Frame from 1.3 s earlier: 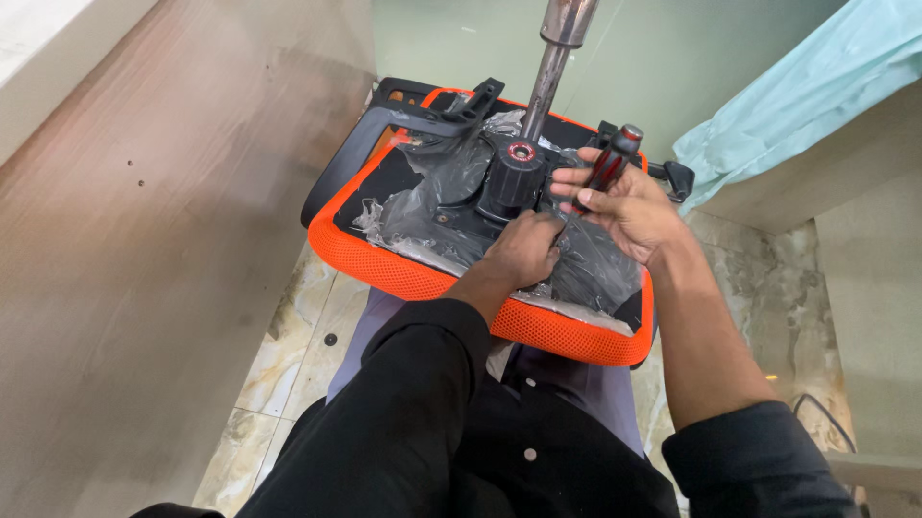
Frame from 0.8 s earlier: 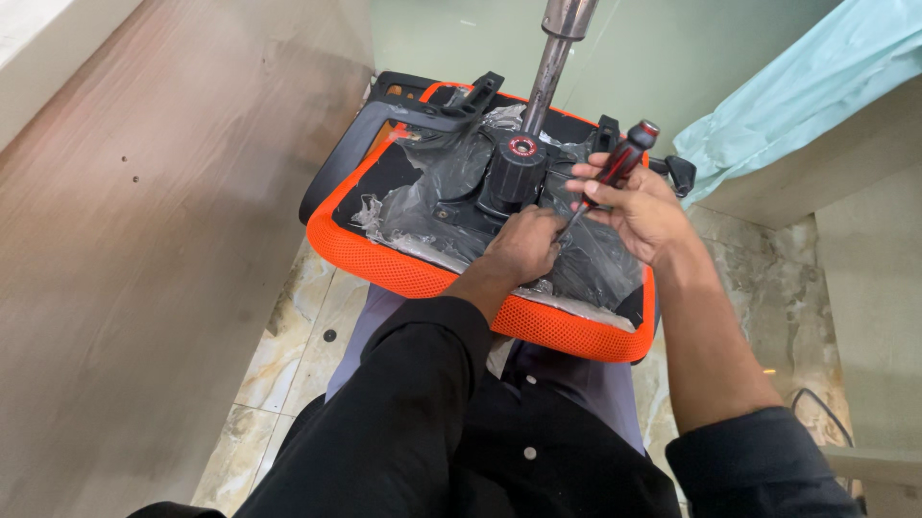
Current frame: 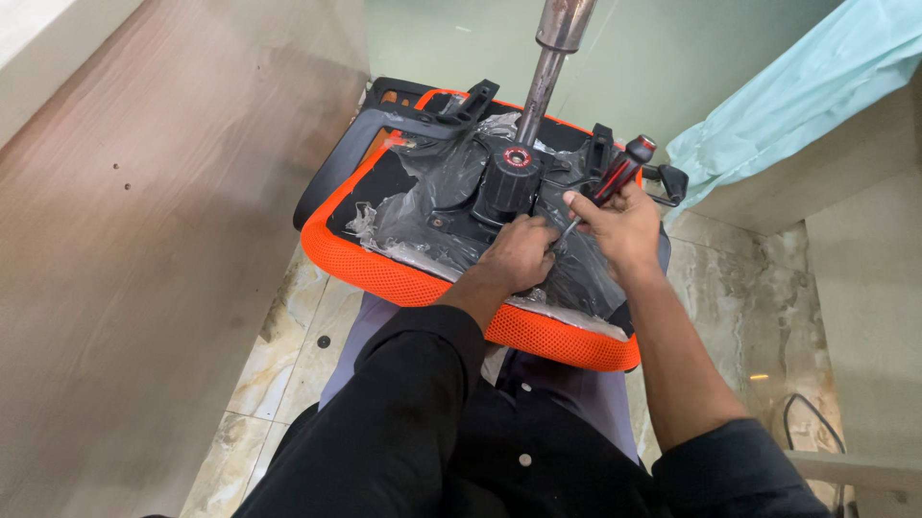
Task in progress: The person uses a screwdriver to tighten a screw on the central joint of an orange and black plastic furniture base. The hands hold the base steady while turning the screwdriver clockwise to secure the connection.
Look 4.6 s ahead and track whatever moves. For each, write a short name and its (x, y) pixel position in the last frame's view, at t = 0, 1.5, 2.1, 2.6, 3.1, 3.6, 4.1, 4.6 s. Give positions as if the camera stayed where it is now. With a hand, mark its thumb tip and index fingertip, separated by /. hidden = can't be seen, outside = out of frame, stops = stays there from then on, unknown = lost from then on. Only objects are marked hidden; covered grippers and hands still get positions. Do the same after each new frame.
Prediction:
red and black screwdriver: (605, 189) (604, 184) (624, 205) (603, 187) (595, 190) (600, 189) (555, 178) (583, 178)
left hand: (549, 259)/(556, 239) (549, 256)/(556, 227) (544, 257)/(557, 237) (537, 256)/(553, 224) (543, 267)/(551, 241) (542, 262)/(547, 249) (548, 264)/(538, 247) (547, 262)/(547, 245)
right hand: (570, 196)/(587, 190) (572, 191)/(594, 190) (589, 198)/(602, 205) (567, 196)/(585, 196) (567, 207)/(577, 202) (579, 202)/(584, 181) (536, 206)/(554, 178) (558, 199)/(572, 171)

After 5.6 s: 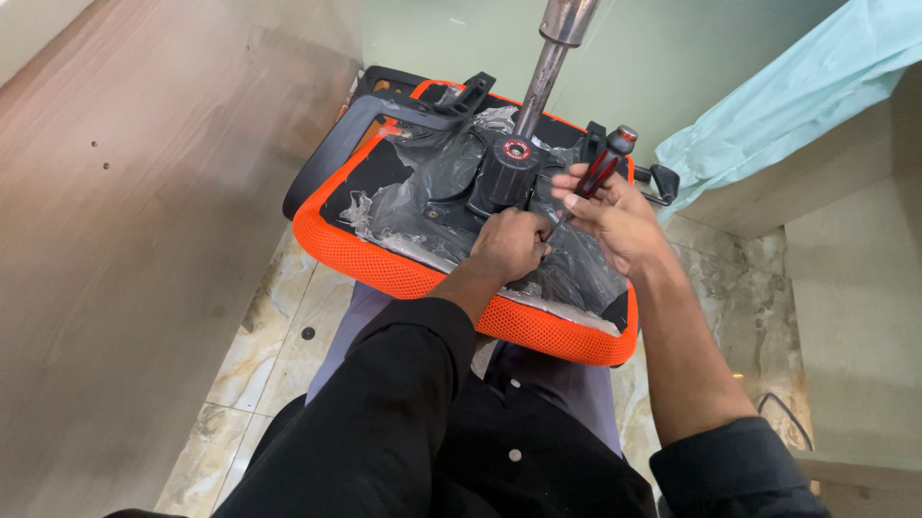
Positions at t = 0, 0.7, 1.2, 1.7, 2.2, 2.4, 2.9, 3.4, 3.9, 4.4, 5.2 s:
red and black screwdriver: (591, 180) (578, 176) (580, 173) (581, 175) (590, 180) (590, 182) (655, 136) (548, 168) (558, 177) (578, 183) (583, 173)
orange and black office chair seat with metal post: (475, 207) (475, 207) (474, 206) (474, 206) (474, 208) (474, 208) (475, 206) (480, 213) (495, 221) (496, 224) (502, 216)
left hand: (549, 248)/(540, 243) (548, 249)/(542, 239) (547, 252)/(546, 235) (543, 253)/(544, 236) (542, 253)/(549, 234) (537, 251)/(539, 243) (539, 255)/(547, 238) (554, 270)/(562, 258) (489, 256)/(494, 233) (470, 254)/(464, 225) (472, 243)/(463, 234)
right hand: (570, 198)/(573, 173) (566, 199)/(567, 173) (562, 200)/(566, 169) (556, 200)/(564, 175) (558, 193)/(568, 193) (573, 199)/(574, 178) (620, 129)/(624, 140) (498, 192)/(545, 125) (509, 198)/(541, 148) (527, 217)/(551, 169) (537, 210)/(558, 162)

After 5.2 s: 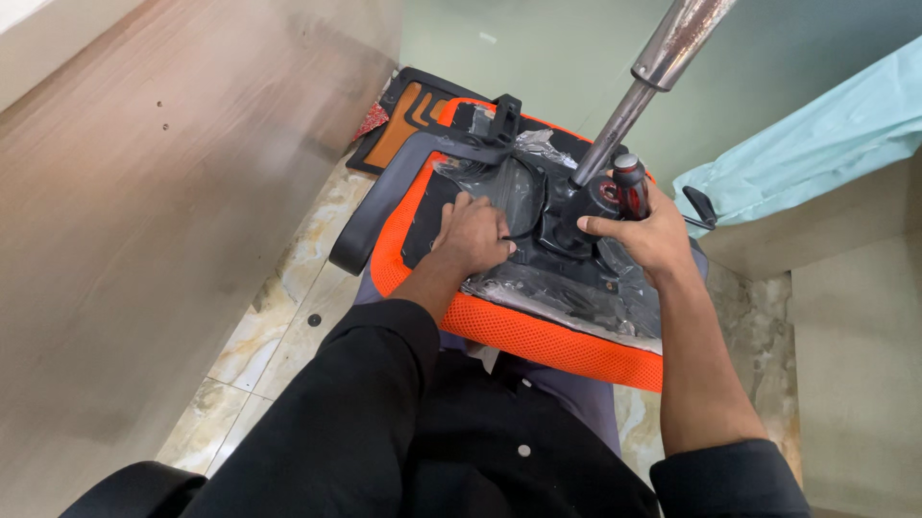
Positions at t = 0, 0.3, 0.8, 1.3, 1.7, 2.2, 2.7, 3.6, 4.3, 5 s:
red and black screwdriver: (632, 197) (639, 203) (638, 199) (632, 197) (586, 144) (571, 170) (577, 187) (582, 190) (584, 198) (596, 201)
left hand: (511, 253)/(502, 243) (511, 250)/(506, 239) (515, 250)/(511, 239) (510, 252)/(514, 235) (513, 251)/(518, 234) (517, 253)/(525, 230) (521, 257)/(522, 241) (523, 242)/(526, 239) stops
right hand: (584, 227)/(607, 183) (589, 231)/(616, 185) (587, 229)/(615, 188) (592, 220)/(614, 184) (570, 158)/(568, 145) (554, 168)/(561, 158) (554, 190)/(571, 181) (569, 196)/(587, 164) (552, 204)/(574, 195) (568, 203)/(596, 189)

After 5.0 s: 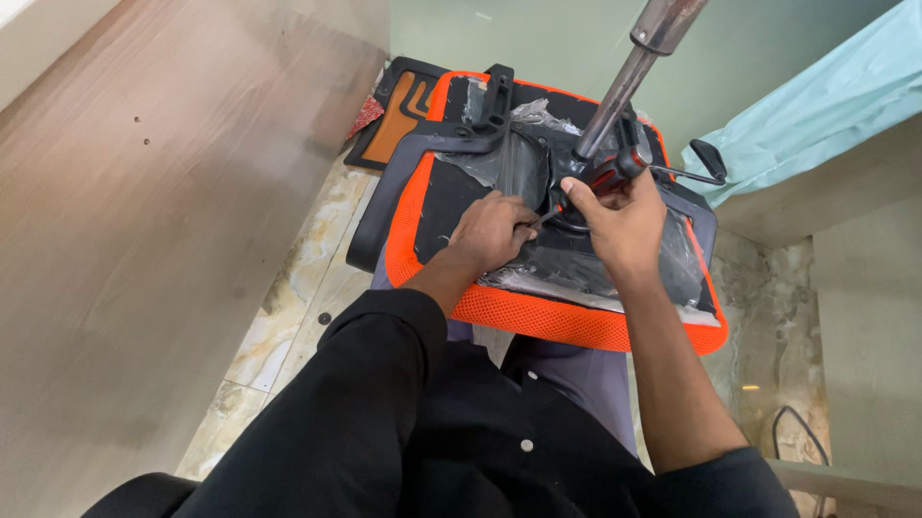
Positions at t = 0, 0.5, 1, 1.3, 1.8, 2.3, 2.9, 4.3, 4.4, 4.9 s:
red and black screwdriver: (599, 183) (604, 187) (607, 185) (602, 184) (607, 186) (610, 183) (599, 176) (593, 171) stops
right hand: (570, 187)/(599, 170) (576, 186)/(606, 182) (585, 179)/(619, 171) (596, 187)/(624, 138) (603, 189)/(620, 135) (605, 182)/(620, 135) (581, 174)/(615, 140) (594, 175)/(602, 132) (590, 167)/(602, 128) (589, 170)/(597, 126)

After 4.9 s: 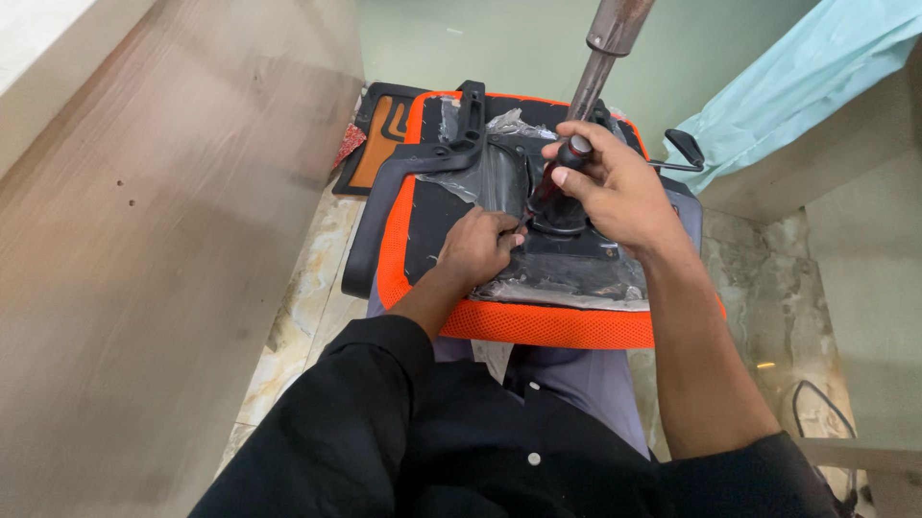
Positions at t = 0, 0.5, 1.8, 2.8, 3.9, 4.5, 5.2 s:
right hand: (555, 178)/(557, 134) (561, 160)/(584, 132) (561, 168)/(581, 134) (559, 174)/(580, 148) (558, 175)/(586, 152) (552, 176)/(575, 149) (555, 173)/(581, 145)

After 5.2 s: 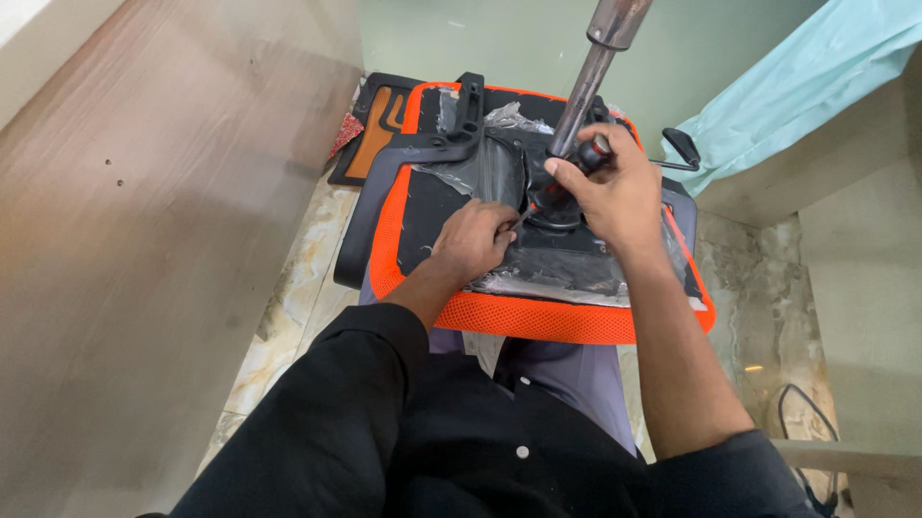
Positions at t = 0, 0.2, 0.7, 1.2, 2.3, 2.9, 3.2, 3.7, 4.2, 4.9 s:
right hand: (554, 166)/(581, 139) (551, 156)/(587, 146) (537, 159)/(576, 141) (533, 155)/(573, 143) (559, 166)/(600, 155) (542, 166)/(570, 138) (547, 171)/(572, 140) (548, 164)/(574, 145) (546, 155)/(578, 142) (556, 161)/(589, 137)

